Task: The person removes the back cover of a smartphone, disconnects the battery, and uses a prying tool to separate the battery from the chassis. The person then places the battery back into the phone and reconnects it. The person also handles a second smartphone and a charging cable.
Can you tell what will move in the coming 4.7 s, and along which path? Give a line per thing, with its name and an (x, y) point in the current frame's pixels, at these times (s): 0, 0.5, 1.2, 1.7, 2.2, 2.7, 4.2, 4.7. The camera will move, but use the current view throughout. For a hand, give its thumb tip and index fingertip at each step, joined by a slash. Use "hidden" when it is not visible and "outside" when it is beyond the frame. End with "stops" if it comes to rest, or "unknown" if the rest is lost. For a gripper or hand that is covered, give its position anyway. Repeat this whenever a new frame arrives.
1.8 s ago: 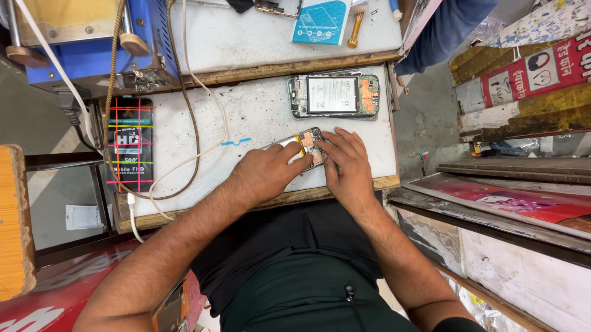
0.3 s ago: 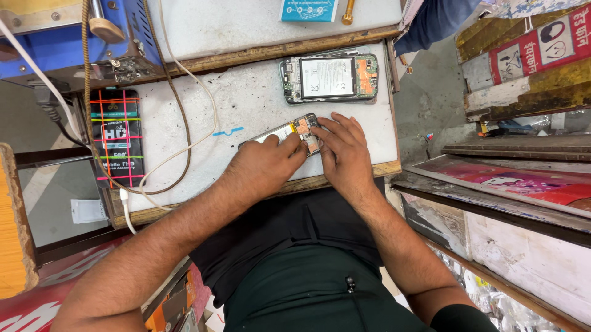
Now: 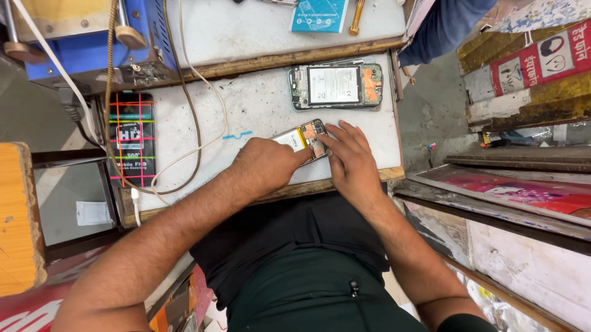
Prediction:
black smartphone with open back and yellow-edged battery: (292, 143) (301, 151) (300, 157) (302, 155) (300, 152) (300, 147) (299, 152) (303, 147)
long white charging cable: (196, 150) (208, 154) (211, 169) (210, 171) (198, 176) (192, 161) (186, 165) (179, 166)
left hand: (288, 166)/(305, 155) (264, 172)/(258, 157) (252, 179)/(256, 167) (258, 178)/(254, 171) (260, 178)/(256, 170) (256, 171)/(255, 166) (256, 179)/(257, 169) (300, 173)/(299, 143)
right hand: (331, 153)/(320, 137) (330, 172)/(324, 157) (330, 180)/(327, 163) (325, 181)/(322, 161) (311, 194)/(297, 162) (299, 205)/(277, 165) (298, 209)/(273, 169) (348, 155)/(345, 134)

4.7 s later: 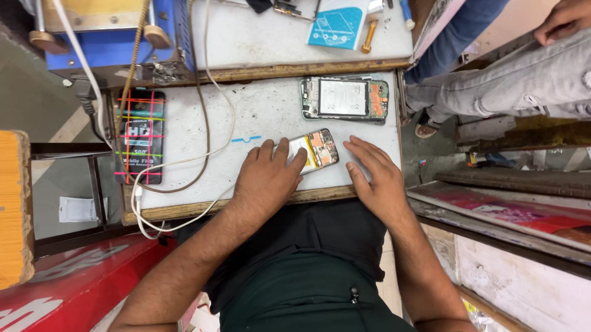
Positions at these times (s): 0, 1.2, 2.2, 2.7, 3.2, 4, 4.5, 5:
black smartphone with open back and yellow-edged battery: (303, 154) (283, 160) (279, 162) (279, 163) (283, 163) (286, 134) (291, 130) (292, 132)
left hand: (298, 180)/(299, 150) (260, 157)/(255, 137) (254, 194)/(246, 140) (261, 196)/(255, 149) (263, 123)/(253, 122) (262, 160)/(264, 150) (274, 162)/(274, 152) (278, 165)/(274, 157)
right hand: (349, 165)/(347, 143) (345, 162)/(343, 146) (312, 183)/(315, 140) (311, 183)/(316, 143) (312, 182)/(317, 146) (319, 159)/(336, 120) (298, 160)/(290, 153) (297, 162)/(290, 149)

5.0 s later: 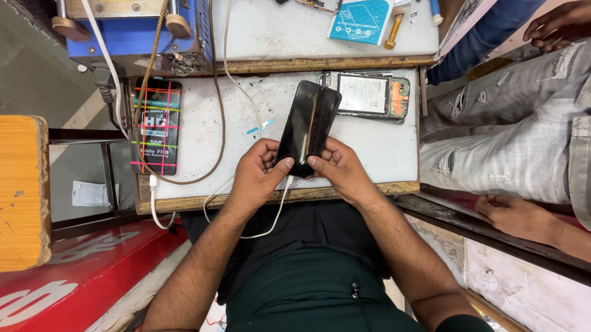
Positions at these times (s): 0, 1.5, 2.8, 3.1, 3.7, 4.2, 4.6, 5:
black smartphone with open back and yellow-edged battery: (307, 128) (305, 132) (297, 129) (301, 140) (303, 136) (307, 135) (311, 135) (310, 141)
left hand: (291, 161)/(288, 153) (286, 157)/(289, 150) (273, 131)/(295, 126) (287, 137)/(306, 134) (264, 146)/(240, 116) (192, 145)/(156, 128) (286, 162)/(279, 134) (295, 161)/(296, 141)
right hand: (311, 159)/(304, 145) (309, 161)/(303, 147) (283, 170)/(284, 182) (317, 101)/(313, 118) (316, 147)/(309, 136) (319, 144)/(314, 133) (321, 144)/(316, 133) (328, 135)/(313, 137)

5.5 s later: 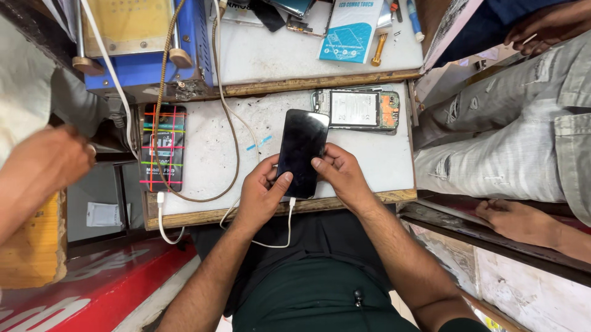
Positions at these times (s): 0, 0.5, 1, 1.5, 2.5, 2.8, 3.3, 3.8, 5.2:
black smartphone with open back and yellow-edged battery: (302, 153) (309, 150) (312, 151) (313, 150) (315, 150) (315, 151) (313, 152) (295, 157) (295, 155)
smartphone wrapped in colored rubber bands: (163, 148) (163, 148) (163, 148) (163, 148) (165, 148) (166, 157) (169, 158) (163, 165) hidden
thicker white charging cable: (163, 231) (163, 231) (166, 217) (163, 210) hidden hidden hidden hidden hidden
left hand: (290, 175)/(290, 155) (290, 175)/(295, 161) (160, 201)/(149, 201) (165, 195)/(158, 200) (191, 181)/(139, 150) (189, 193)/(148, 167) (153, 180)/(135, 163) (159, 178)/(146, 159) (285, 201)/(278, 172)
right hand: (316, 160)/(308, 153) (321, 158)/(312, 150) (324, 158)/(316, 149) (325, 157)/(317, 146) (328, 158)/(318, 144) (329, 160)/(320, 149) (324, 157)/(316, 149) (307, 161)/(301, 157) (379, 73)/(371, 33)

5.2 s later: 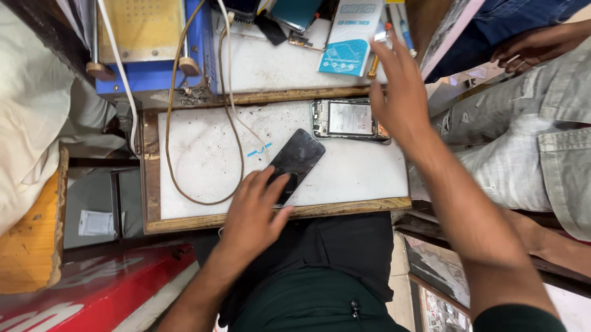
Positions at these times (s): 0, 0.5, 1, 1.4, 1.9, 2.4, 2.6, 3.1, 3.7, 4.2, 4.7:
black smartphone with open back and yellow-edged battery: (293, 163) (280, 160) (276, 162) (275, 161) (275, 161) (272, 163) (272, 163) (290, 177) (300, 178) stops
long white charging cable: (254, 136) (254, 136) (254, 136) (254, 136) (254, 136) (254, 136) (254, 136) (254, 136) (254, 136) (223, 186) (171, 179)
blue and white LCD box: (351, 37) (354, 31) (358, 24) (364, 14) stops
left hand: (282, 208)/(276, 179) (273, 191)/(271, 165) (266, 191)/(266, 165) (266, 191)/(264, 163) (266, 190)/(265, 161) (255, 194)/(236, 158) (254, 189)/(237, 156) (270, 188)/(272, 181) (274, 208)/(272, 184) (210, 208)/(203, 205) (238, 204)/(236, 189)

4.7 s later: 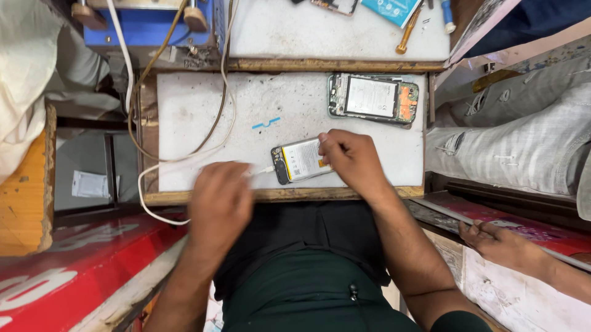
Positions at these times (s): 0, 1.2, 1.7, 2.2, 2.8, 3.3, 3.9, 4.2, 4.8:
left hand: (242, 180)/(241, 164) (269, 171)/(267, 163) (269, 174)/(266, 163) (279, 171)/(273, 158) (279, 170)/(275, 162) (280, 168)/(275, 161) (280, 169)/(276, 160) (279, 171)/(277, 159) (273, 155)/(269, 134)
right hand: (323, 138)/(321, 153) (360, 109)/(341, 110) (364, 111)/(341, 112) (393, 155)/(367, 142) (347, 198)/(330, 161) (384, 157)/(364, 147) (344, 170)/(341, 149) (337, 175)/(335, 159) (335, 173)/(337, 164)

